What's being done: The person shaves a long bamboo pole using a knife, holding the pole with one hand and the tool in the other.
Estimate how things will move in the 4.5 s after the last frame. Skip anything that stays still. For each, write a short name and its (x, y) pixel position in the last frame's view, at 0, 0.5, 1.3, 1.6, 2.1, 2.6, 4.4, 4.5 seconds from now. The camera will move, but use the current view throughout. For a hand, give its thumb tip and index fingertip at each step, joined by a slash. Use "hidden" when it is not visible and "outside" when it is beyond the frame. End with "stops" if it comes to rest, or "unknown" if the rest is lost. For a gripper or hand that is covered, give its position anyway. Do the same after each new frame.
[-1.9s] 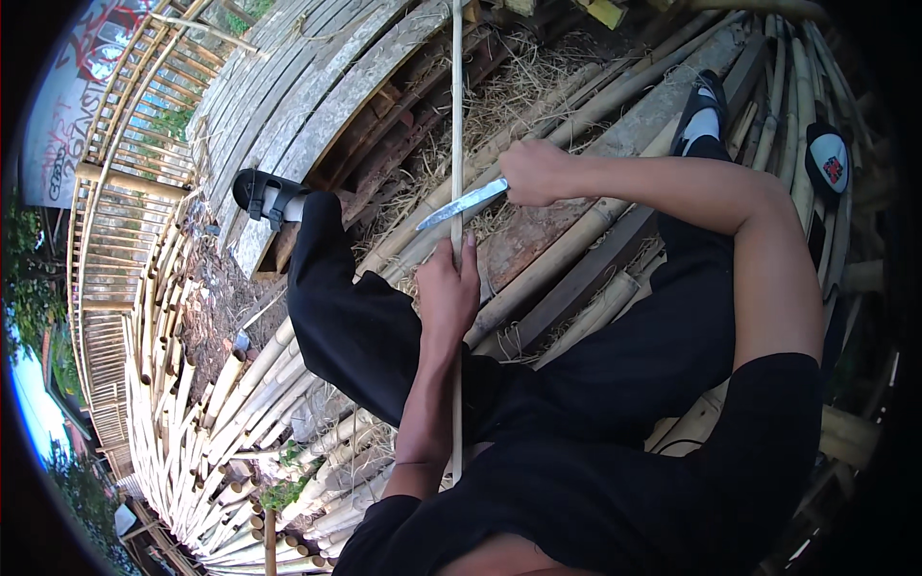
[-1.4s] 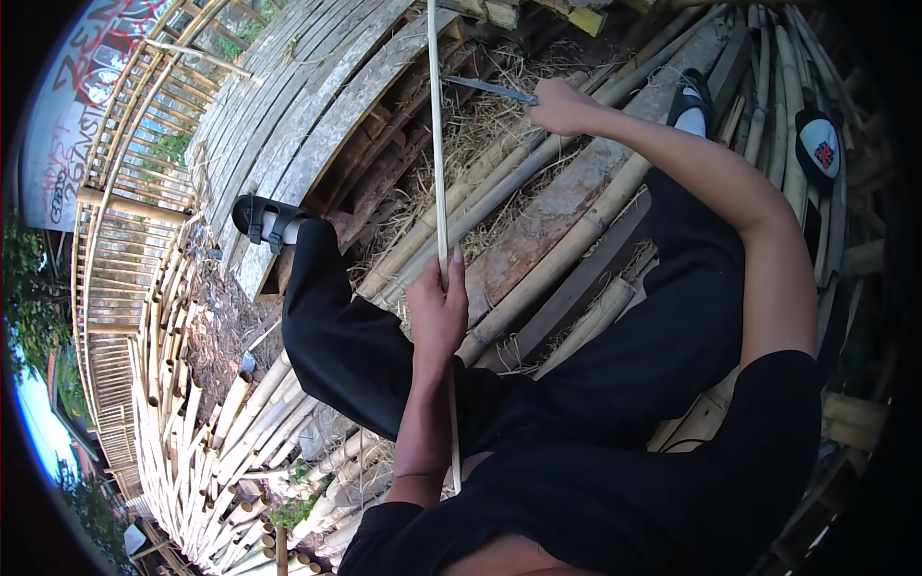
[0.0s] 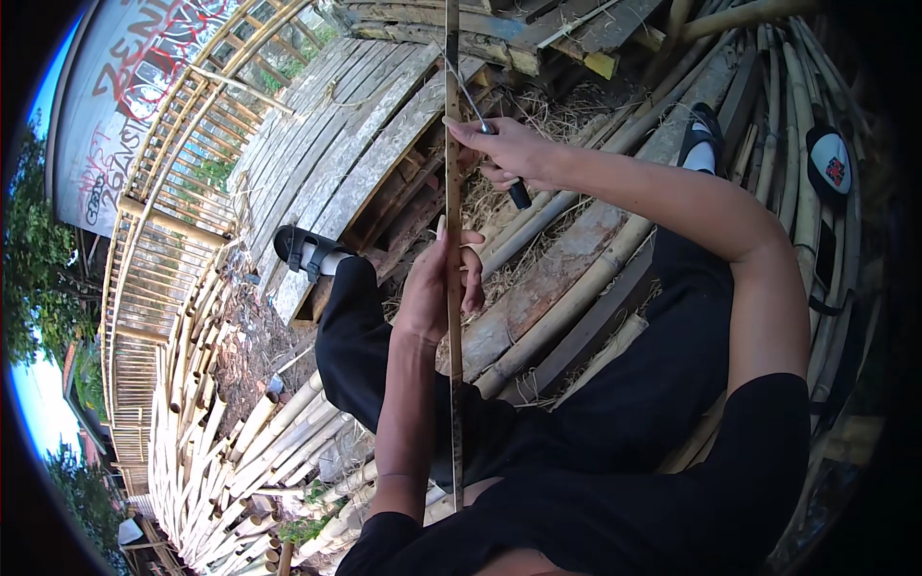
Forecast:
long pale bamboo strip: (454, 238) (461, 248) (473, 245) (479, 253) (481, 253) (478, 262) (499, 269) (497, 268)
black-handled knife: (481, 122) (471, 118) (490, 207) (506, 162) (511, 170) (498, 189) (542, 76) (548, 58)
left hand: (439, 232)/(479, 240) (469, 254)/(476, 265) (480, 245)/(489, 268) (485, 252)/(490, 272) (487, 255)/(493, 270) (490, 262)/(492, 276) (505, 277)/(507, 295) (501, 274)/(504, 292)
right hand: (455, 124)/(459, 154) (472, 143)/(498, 164) (516, 208)/(526, 199) (534, 167)/(543, 160) (538, 181)/(552, 180) (528, 181)/(539, 176) (561, 100)/(573, 102) (566, 92)/(579, 94)

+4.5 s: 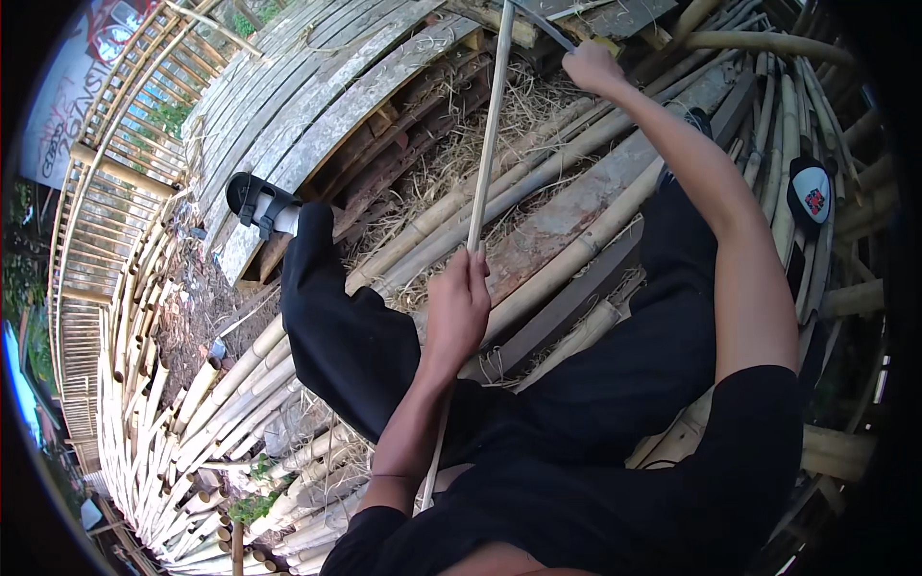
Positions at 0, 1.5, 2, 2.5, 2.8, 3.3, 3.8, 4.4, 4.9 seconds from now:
long pale bamboo strip: (474, 242) (443, 242) (446, 232) (472, 234) (462, 238) (447, 232) (465, 246) (456, 242) (445, 245)
black-handled knife: (552, 32) (481, 108) (528, 79) (609, 4) (579, 52) (478, 154) (490, 147) (475, 207) (579, 56)
left hand: (478, 249)/(478, 268) (450, 250)/(454, 274) (445, 241)/(450, 266) (474, 251)/(477, 277) (463, 248)/(474, 270) (455, 245)/(473, 252) (475, 255)/(471, 270) (461, 250)/(463, 266) (452, 260)/(463, 275)
right hand: (564, 68)/(575, 73) (517, 131)/(525, 126) (538, 102)/(554, 116) (603, 32)/(611, 39) (573, 71)/(596, 93) (490, 161)/(513, 161) (526, 144)/(535, 141) (506, 209)/(513, 201) (589, 77)/(598, 82)

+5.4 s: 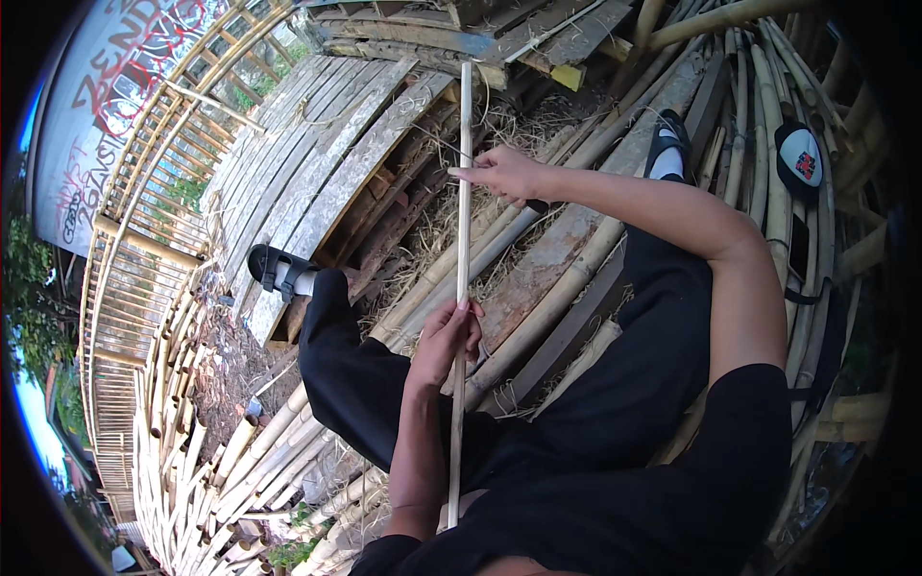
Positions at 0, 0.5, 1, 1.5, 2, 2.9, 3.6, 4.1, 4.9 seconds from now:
long pale bamboo strip: (462, 288) (443, 269) (450, 271) (473, 283) (466, 282) (465, 284) (455, 287) stops
black-handled knife: (487, 167) (456, 180) (476, 215) (493, 224) (490, 188) (485, 248) (475, 215) (488, 151) (471, 233)
left hand: (458, 299)/(476, 313) (444, 274)/(456, 287) (456, 276)/(465, 284) (484, 276)/(483, 278) (482, 274)/(482, 286) (481, 277)/(479, 291) (471, 275)/(472, 290) (475, 279)/(472, 292) (474, 282)/(466, 296)
right hand: (458, 172)/(482, 187) (457, 198)/(479, 204) (489, 218)/(511, 211) (506, 222)/(522, 210) (502, 200)/(526, 196) (499, 241)/(519, 230) (502, 222)/(509, 208) (524, 166)/(537, 162) (496, 229)/(506, 215)

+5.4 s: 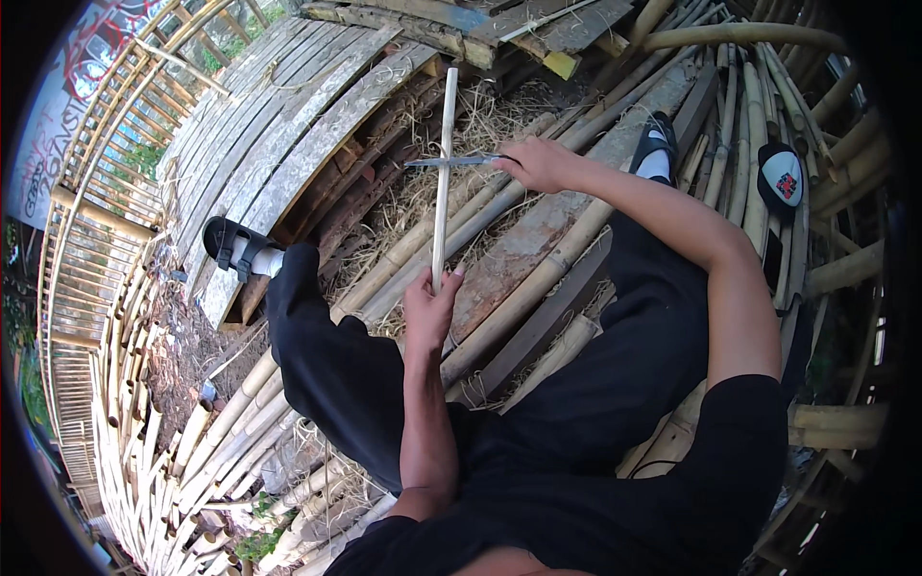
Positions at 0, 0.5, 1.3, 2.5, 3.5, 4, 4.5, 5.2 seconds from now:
black-handled knife: (473, 161) (486, 153) (454, 241) (478, 148) (469, 156) (482, 185) (459, 258) (485, 210)
left hand: (460, 270)/(451, 285) (464, 271)/(455, 287) (452, 270)/(449, 282) (468, 275)/(456, 285) (466, 286)/(449, 296) stops
right hand: (494, 168)/(512, 168) (507, 159)/(529, 154) (487, 247)/(500, 231) (498, 166)/(526, 163) (481, 177)/(510, 184) (489, 206)/(518, 219) (502, 247)/(511, 237) (495, 242)/(514, 245)

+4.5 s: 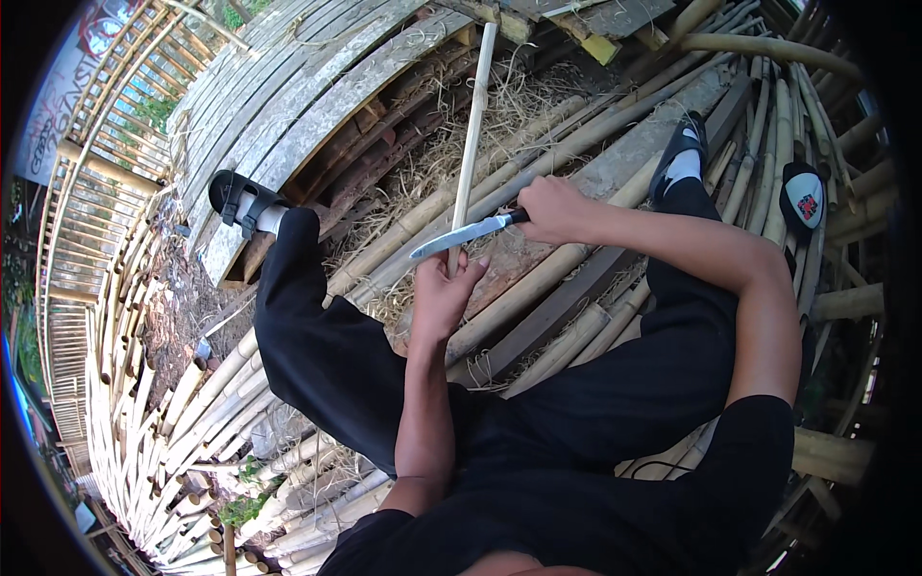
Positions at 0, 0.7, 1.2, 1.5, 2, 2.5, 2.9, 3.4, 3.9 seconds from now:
black-handled knife: (480, 229) (511, 183) (506, 105) (470, 231) (490, 152) (492, 117) (520, 97) (471, 218) (491, 118)
right hand: (527, 223)/(536, 214) (519, 217)/(538, 222) (531, 128)/(547, 126) (509, 232)/(522, 229) (511, 203)/(521, 213) (518, 145)/(531, 145) (545, 123)/(554, 118) (530, 184)/(540, 180) (504, 152)/(528, 162)

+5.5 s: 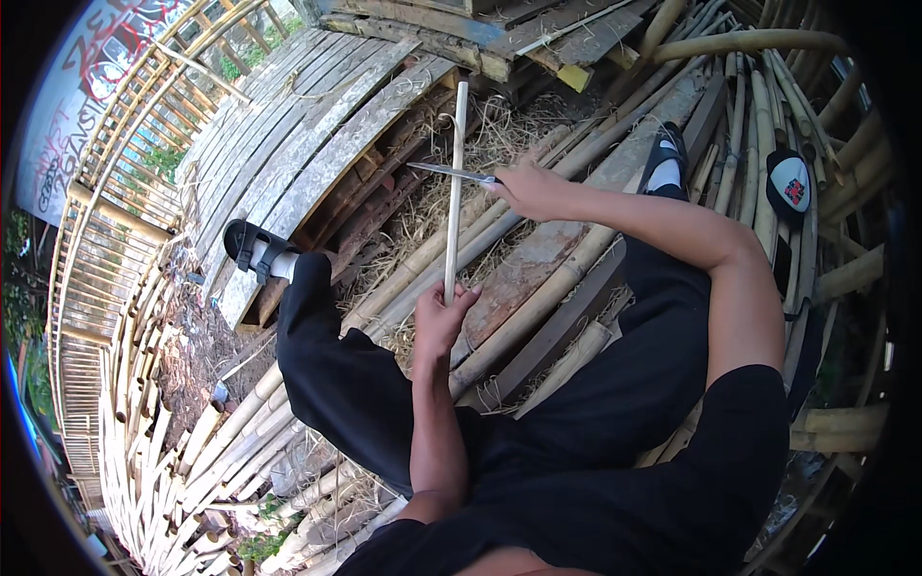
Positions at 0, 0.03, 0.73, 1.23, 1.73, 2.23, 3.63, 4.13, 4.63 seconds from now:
long pale bamboo strip: (449, 288) (450, 288) (453, 290) (455, 284) (467, 287) (451, 287) (463, 266) (492, 245) (474, 219)
black-handled knife: (473, 177) (465, 188) (481, 167) (488, 130) (514, 134) (467, 259) (476, 155) (536, 71) (552, 57)
left hand: (480, 289)/(464, 297) (480, 290)/(463, 297) (485, 291)/(467, 298) (492, 286)/(473, 293) (498, 295)/(479, 300) (484, 293)/(464, 298) (464, 280)/(474, 297) (462, 366)/(466, 391) (417, 364)/(397, 390)
right hand: (491, 187)/(507, 184) (489, 197)/(504, 191) (497, 183)/(520, 203) (515, 141)/(536, 134) (529, 169)/(538, 147) (487, 265)/(509, 261) (473, 193)/(490, 201) (516, 103)/(539, 124) (535, 85)/(547, 121)

